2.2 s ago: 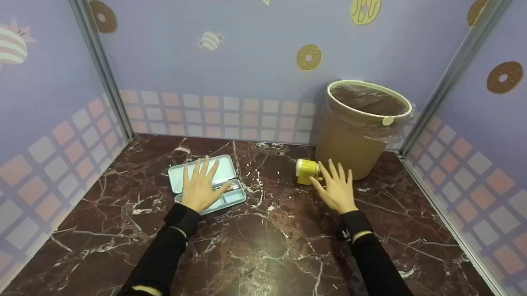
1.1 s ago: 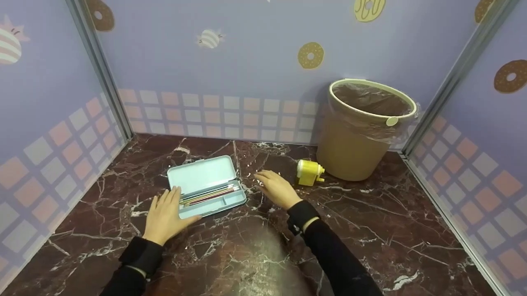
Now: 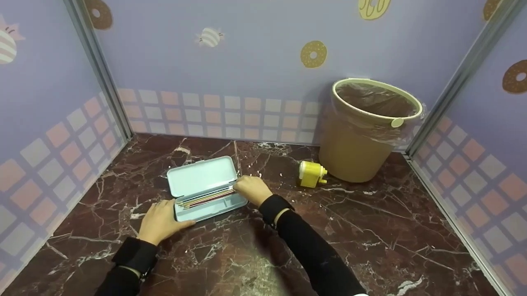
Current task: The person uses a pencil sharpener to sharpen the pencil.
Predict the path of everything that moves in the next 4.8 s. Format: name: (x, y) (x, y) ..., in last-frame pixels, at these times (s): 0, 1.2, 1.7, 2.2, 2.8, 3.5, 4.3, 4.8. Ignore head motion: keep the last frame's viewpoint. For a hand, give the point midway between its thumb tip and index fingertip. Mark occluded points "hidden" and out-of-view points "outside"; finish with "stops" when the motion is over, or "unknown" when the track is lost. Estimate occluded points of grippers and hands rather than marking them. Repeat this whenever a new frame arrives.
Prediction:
red pencil: (208, 198) (208, 200) (207, 200) (207, 199) (207, 198) (221, 185) (260, 180) (280, 182)
right hand: (238, 188) (230, 186) (227, 187) unknown

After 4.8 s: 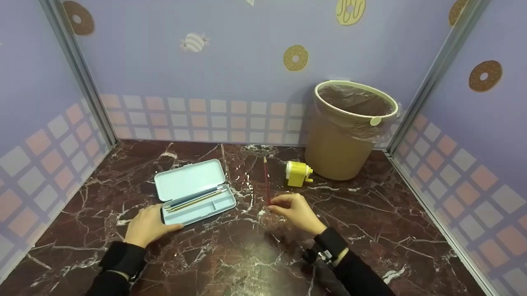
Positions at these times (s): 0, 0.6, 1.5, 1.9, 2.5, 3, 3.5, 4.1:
red pencil: (267, 182) (271, 184) (275, 185) (276, 185) (279, 188) (278, 190) (270, 195) (272, 200)
left hand: (173, 214) (173, 212) (261, 193) (273, 196) (275, 197) (273, 197) (258, 199) (251, 199)
right hand: (266, 204) (267, 208) (270, 209) (271, 209) (273, 210) (276, 210) (284, 203) (287, 199)

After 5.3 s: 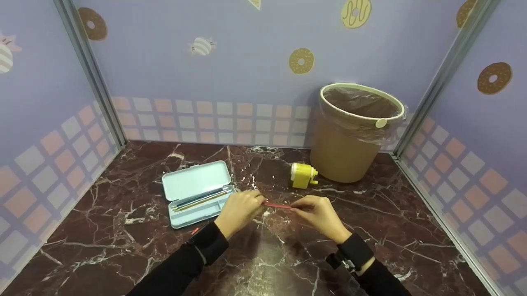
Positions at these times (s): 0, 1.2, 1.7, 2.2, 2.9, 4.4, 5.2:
red pencil: (274, 206) (272, 207) (262, 210) (260, 214) (260, 214) (255, 217) (255, 222)
yellow crank pencil sharpener: (302, 175) (302, 175) (302, 175) (301, 175) (301, 176) (297, 223) (292, 228)
left hand: (258, 201) (248, 204) (238, 207) (235, 211) (235, 211) (231, 215) (232, 219)
right hand: (289, 206) (293, 203) (306, 174) (301, 169) (299, 170) (295, 218) (290, 223)

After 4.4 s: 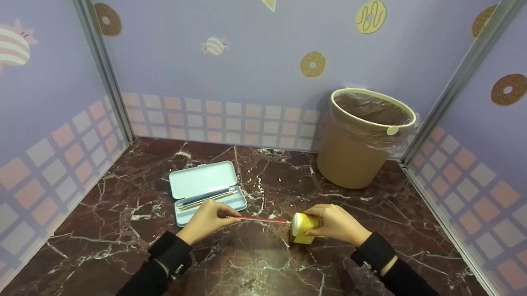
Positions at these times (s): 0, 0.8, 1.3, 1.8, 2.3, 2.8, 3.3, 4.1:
red pencil: (262, 220) (262, 224) (262, 227) (263, 227) (264, 227) (265, 226) (268, 226) (272, 227)
left hand: (238, 216) (239, 221) (238, 224) (240, 225) (240, 225) (241, 224) (243, 224) (249, 224)

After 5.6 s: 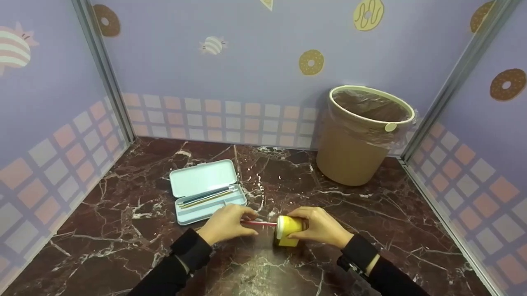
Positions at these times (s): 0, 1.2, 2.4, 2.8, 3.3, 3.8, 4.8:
yellow crank pencil sharpener: (289, 230) (276, 232) stops
left hand: (255, 222) (270, 235) stops
right hand: (285, 224) (270, 225) (287, 231) (287, 234) (286, 236) (288, 244) (295, 227)

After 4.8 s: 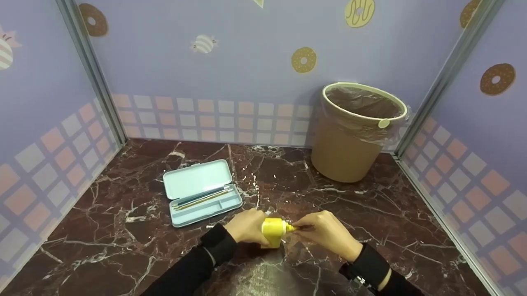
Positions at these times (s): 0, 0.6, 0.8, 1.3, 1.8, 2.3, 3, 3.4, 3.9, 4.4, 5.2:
right hand: (291, 226) (289, 217) (289, 214) (288, 211) (287, 210) (288, 214) (285, 219) (288, 223) (290, 230) (289, 234) (287, 248)

